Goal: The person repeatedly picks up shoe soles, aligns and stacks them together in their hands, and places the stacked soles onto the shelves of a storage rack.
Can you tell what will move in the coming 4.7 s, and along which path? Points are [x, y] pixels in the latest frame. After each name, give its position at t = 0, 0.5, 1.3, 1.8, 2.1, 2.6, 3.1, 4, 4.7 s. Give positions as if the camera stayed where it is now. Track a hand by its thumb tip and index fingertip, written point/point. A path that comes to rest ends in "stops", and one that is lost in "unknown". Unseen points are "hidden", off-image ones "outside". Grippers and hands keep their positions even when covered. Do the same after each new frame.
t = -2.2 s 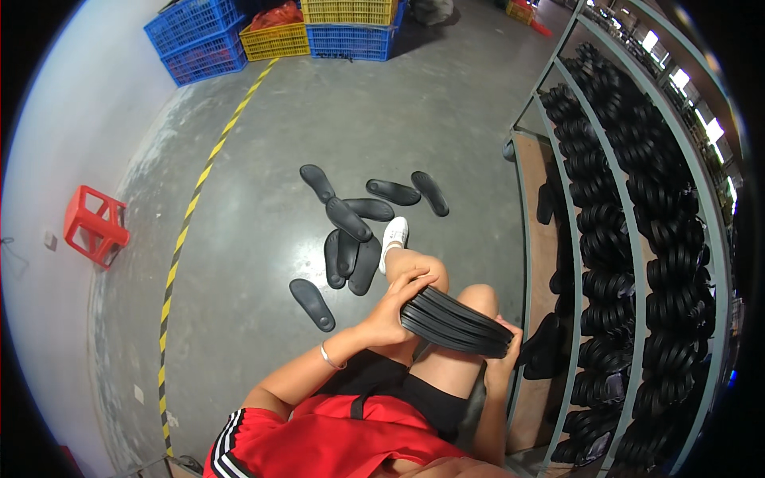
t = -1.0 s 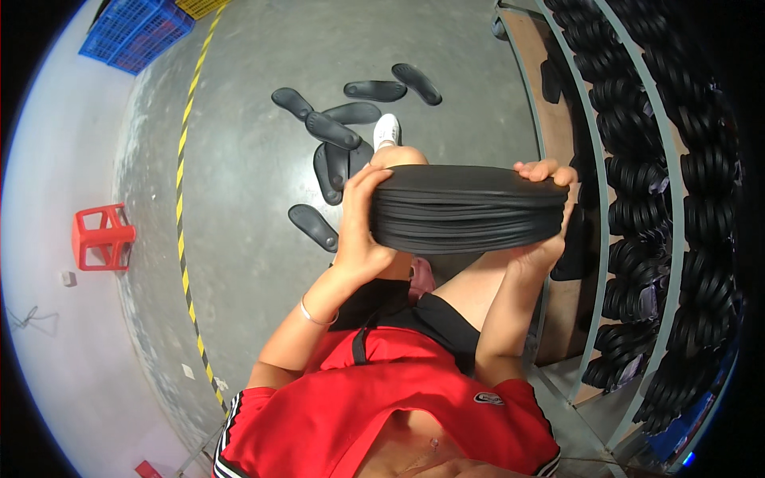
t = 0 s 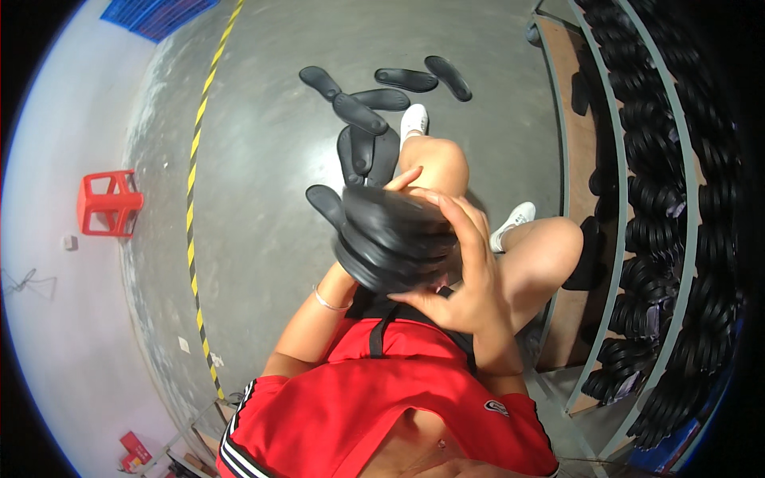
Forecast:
stack of black shoe soles: [397, 239] [340, 241] [339, 245] [332, 244] [337, 243] [336, 241] [436, 235] [508, 272] [496, 248]
left hand: [411, 218]/[418, 169] [364, 260]/[406, 242] [370, 250]/[390, 250] [391, 230]/[398, 246] [402, 227]/[401, 242] [400, 233]/[395, 243] [425, 220]/[451, 227] [485, 278]/[525, 245] [459, 252]/[465, 181]
right hand: [402, 282]/[442, 196] [349, 315]/[323, 282] [337, 328]/[319, 301] [357, 298]/[325, 277] [346, 296]/[322, 280] [349, 292]/[323, 275] [425, 283]/[467, 224] [527, 303]/[564, 276] [529, 277]/[555, 259]

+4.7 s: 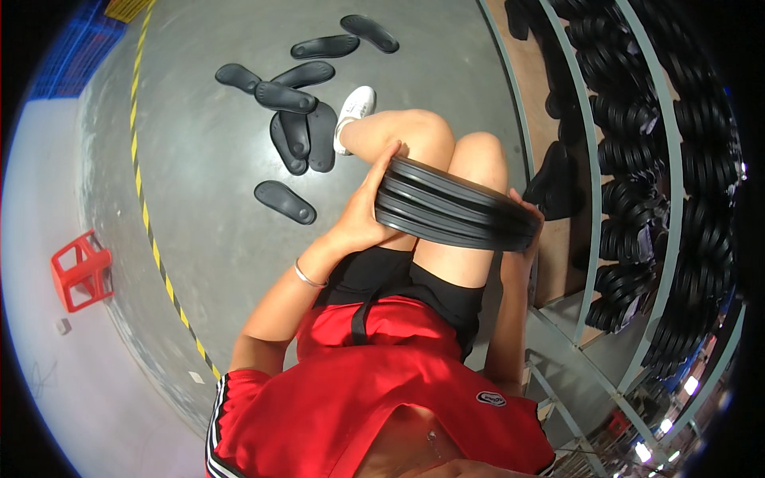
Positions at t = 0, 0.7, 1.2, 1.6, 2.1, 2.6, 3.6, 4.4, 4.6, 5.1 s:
stack of black shoe soles: [455, 207] [484, 288] [459, 249] [461, 240] [439, 235] [451, 242] [503, 317] [493, 292] [458, 249] [512, 257]
left hand: [415, 222]/[400, 143] [471, 244]/[477, 186] [447, 203]/[464, 186] [453, 244]/[467, 200] [410, 202]/[449, 197] [415, 198]/[461, 188] [477, 282]/[493, 225] [475, 266]/[487, 218] [423, 231]/[441, 203] [455, 233]/[480, 214]
right hand: [501, 227]/[525, 200] [464, 296]/[512, 261] [431, 250]/[469, 203] [428, 255]/[512, 178] [434, 325]/[494, 206] [440, 309]/[490, 234] [466, 276]/[524, 241] [449, 264]/[538, 217] [455, 270]/[527, 224] [466, 305]/[513, 274]

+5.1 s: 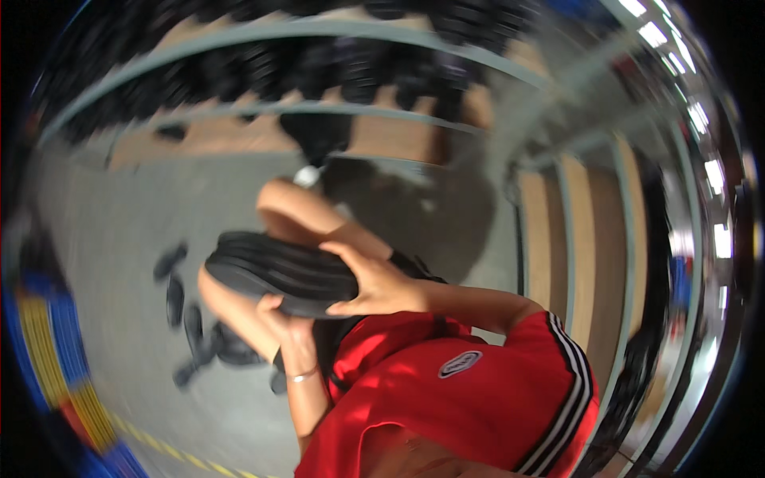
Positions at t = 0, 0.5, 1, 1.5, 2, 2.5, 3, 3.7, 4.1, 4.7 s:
stack of black shoe soles: [285, 274] [515, 263] [659, 323] [654, 315] [652, 328] hidden hidden hidden hidden hidden
left hand: [279, 300]/[282, 259] [412, 257]/[429, 253] [398, 258]/[403, 250] [353, 261]/[354, 252] [281, 284]/[286, 278] [220, 341]/[184, 345] [230, 357]/[199, 359] [207, 350]/[185, 354] [206, 342]/[183, 346] [206, 337]/[182, 342]
right hand: [335, 312]/[331, 247] [484, 299]/[474, 280] [652, 319]/[645, 314] [650, 312]/[633, 326] [464, 227]/[471, 215] [319, 265]/[325, 204] [285, 226]/[281, 205] [324, 130]/[346, 124] [320, 147]/[334, 129] [330, 136]/[336, 104]

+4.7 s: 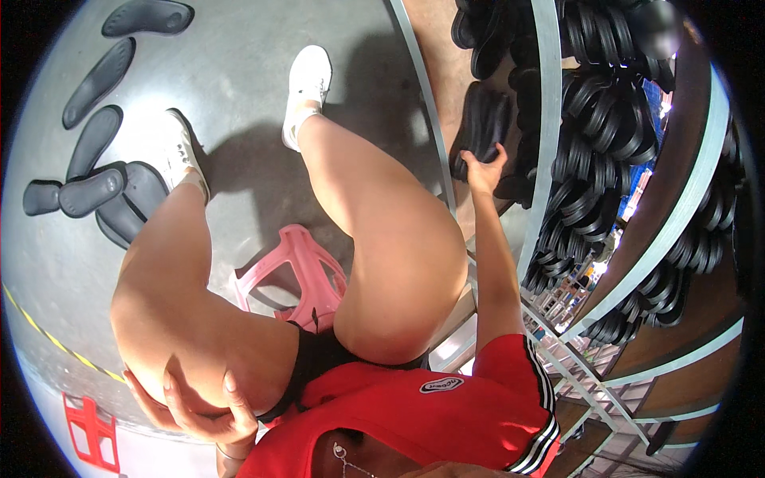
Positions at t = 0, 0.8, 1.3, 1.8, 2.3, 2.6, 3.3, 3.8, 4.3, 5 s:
stack of black shoe soles: [482, 129] [476, 144] [475, 175] [367, 417] [370, 407] [388, 407] [385, 419] [382, 419] [383, 419] [380, 447]
left hand: [225, 378]/[155, 370] [227, 375]/[159, 371] [272, 391]/[242, 390] [317, 444]/[330, 407] [360, 426]/[337, 391] [360, 427]/[353, 399] [357, 433]/[332, 409] [349, 437]/[320, 412] [365, 434]/[336, 420] [332, 445]/[348, 403]
right hand: [464, 154]/[500, 146] [480, 148]/[469, 153] [499, 193]/[468, 165] [395, 364]/[342, 354] [392, 381]/[355, 338] [407, 392]/[384, 332] [398, 409]/[386, 352] [391, 416]/[387, 352] [398, 399]/[378, 335] [404, 433]/[401, 392]

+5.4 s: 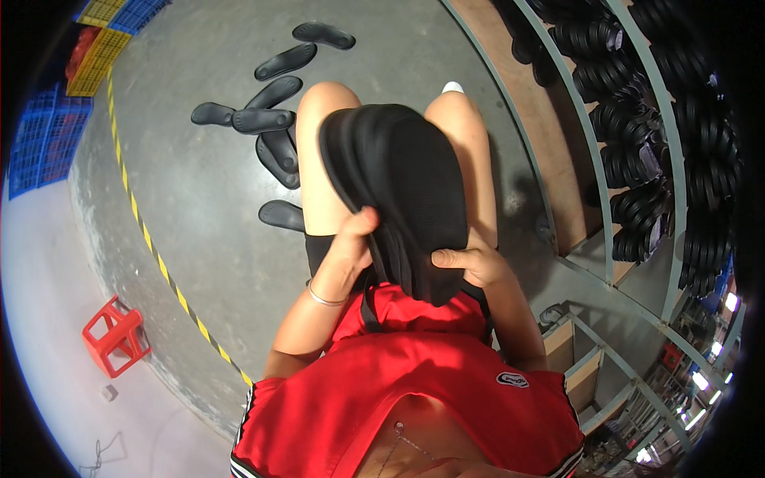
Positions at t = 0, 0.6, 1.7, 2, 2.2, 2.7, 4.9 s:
stack of black shoe soles: [398, 197] [418, 178] [412, 183] [443, 206] [448, 206] [431, 197] [485, 226]
left hand: [362, 212]/[387, 176] [365, 200]/[342, 152] [375, 201]/[343, 158] [447, 250]/[419, 173] [450, 251]/[425, 172] [437, 235]/[395, 162] [507, 279]/[509, 221]
right hand: [433, 254]/[428, 194] [476, 207]/[490, 139] [470, 184]/[498, 136] [445, 170]/[445, 140] [451, 169]/[445, 141] [446, 177]/[453, 137] [465, 215]/[513, 169]

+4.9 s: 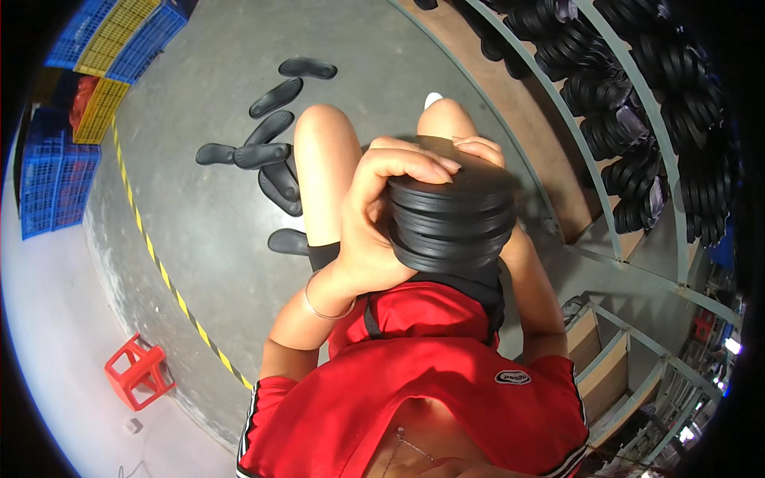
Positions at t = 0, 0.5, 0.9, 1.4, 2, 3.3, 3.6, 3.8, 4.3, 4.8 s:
stack of black shoe soles: [451, 206] [462, 226] [480, 217] [633, 405] [568, 473] stops
left hand: [466, 243]/[439, 178] [478, 242]/[466, 193] [486, 173]/[482, 149] [534, 211]/[541, 210] [489, 180]/[498, 180] [440, 169]/[447, 165] [447, 174]/[453, 170] [451, 175]/[457, 173] [448, 178]/[455, 175] [444, 177]/[450, 176]
right hand: [438, 204]/[469, 148] [448, 218]/[473, 179] [489, 295]/[504, 241] [616, 419]/[617, 401] outside/[562, 473] outside stops

